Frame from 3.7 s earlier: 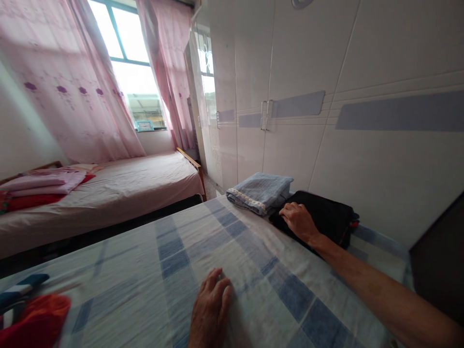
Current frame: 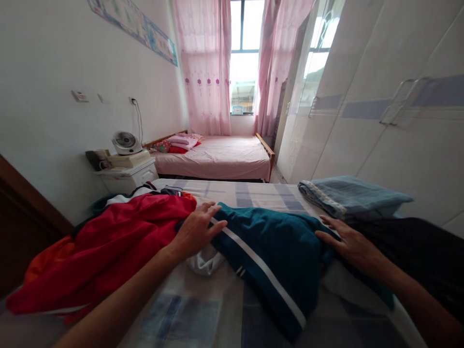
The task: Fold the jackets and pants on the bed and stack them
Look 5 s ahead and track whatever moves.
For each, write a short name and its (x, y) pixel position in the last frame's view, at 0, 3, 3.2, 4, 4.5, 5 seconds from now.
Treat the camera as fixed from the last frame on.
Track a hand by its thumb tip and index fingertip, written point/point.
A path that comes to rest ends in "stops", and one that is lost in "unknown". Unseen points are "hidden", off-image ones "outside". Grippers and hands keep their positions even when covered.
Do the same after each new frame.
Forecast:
teal varsity jacket with grey sleeves: (272, 253) (234, 254) (237, 250) (247, 230) (247, 227) (247, 232)
right hand: (318, 234)/(316, 217) (271, 225)/(275, 232) (284, 212)/(281, 215) (281, 223)/(283, 211) (341, 201)/(338, 200) (300, 271)/(285, 255)

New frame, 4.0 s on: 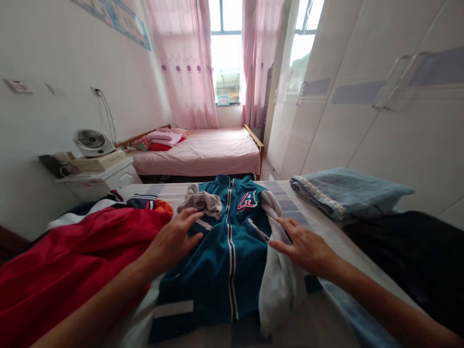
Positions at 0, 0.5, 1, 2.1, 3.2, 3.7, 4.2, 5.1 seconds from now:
teal varsity jacket with grey sleeves: (231, 249) (231, 245) (232, 251) (235, 171) (248, 254) (246, 232) (243, 231) (242, 225)
left hand: (200, 234)/(204, 215) (163, 314)/(178, 268) (159, 313)/(174, 265) unknown
right hand: (272, 236)/(274, 218) (341, 204)/(337, 201) (297, 298)/(279, 278) (322, 152)/(308, 141) (347, 269)/(334, 255) (277, 186)/(277, 184) (274, 186)/(274, 187) (262, 175)/(262, 170)

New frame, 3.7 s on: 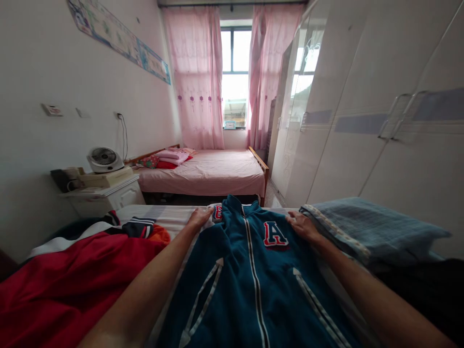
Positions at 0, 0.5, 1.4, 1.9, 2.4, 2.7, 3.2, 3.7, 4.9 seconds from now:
teal varsity jacket with grey sleeves: (252, 271) (247, 269) (248, 262) (253, 308) (255, 326) (257, 330) (255, 325) (255, 310) (250, 289)
left hand: (213, 212)/(209, 213) (188, 213)/(183, 210) (215, 202)/(215, 197) (194, 296)/(196, 274) outside/(170, 338) outside outside/(257, 323) outside/(305, 312) unknown
right hand: (286, 216)/(286, 213) (283, 215)/(283, 216) (270, 203)/(270, 197) (289, 295)/(281, 271) outside/(347, 320) outside/(352, 331) unknown

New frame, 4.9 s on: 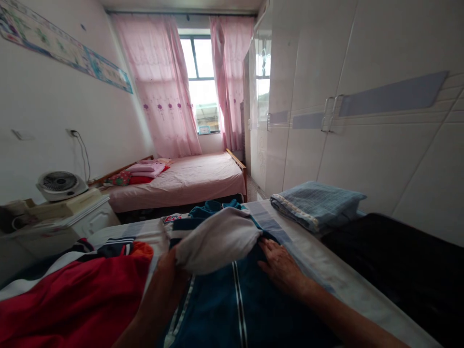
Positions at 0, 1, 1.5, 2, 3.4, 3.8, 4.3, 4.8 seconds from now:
teal varsity jacket with grey sleeves: (232, 276) (236, 274) (231, 266) (232, 266) (233, 288) (234, 285) (232, 281) (231, 276)
right hand: (259, 263)/(257, 245) (270, 245)/(264, 244) (268, 246)/(261, 243) (271, 243)/(262, 235) (278, 241)/(269, 237) (279, 231)/(278, 234) (259, 211)/(263, 213) unknown

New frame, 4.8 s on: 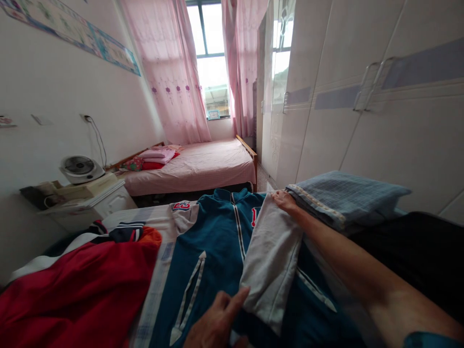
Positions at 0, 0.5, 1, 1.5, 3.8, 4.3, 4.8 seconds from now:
teal varsity jacket with grey sleeves: (241, 271) (239, 276) (239, 276) hidden (221, 266) (235, 270) (238, 282)
left hand: (237, 339)/(246, 287) outside/(287, 330) (189, 228)/(189, 223) unknown

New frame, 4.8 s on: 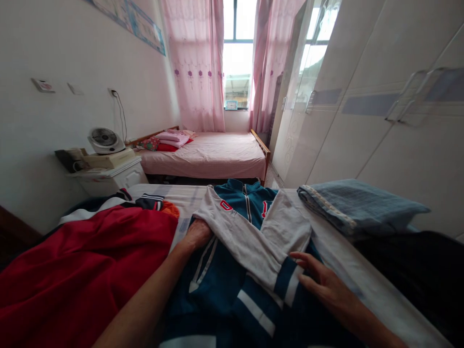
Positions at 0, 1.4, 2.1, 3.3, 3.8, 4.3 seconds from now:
teal varsity jacket with grey sleeves: (246, 261) (248, 256) (243, 242) (245, 244) (245, 244) (248, 286)
right hand: (300, 270)/(290, 256) (291, 248)/(283, 241) (212, 188)/(215, 188) (272, 192)/(274, 188) (263, 185)/(265, 185) (324, 287)/(319, 285)

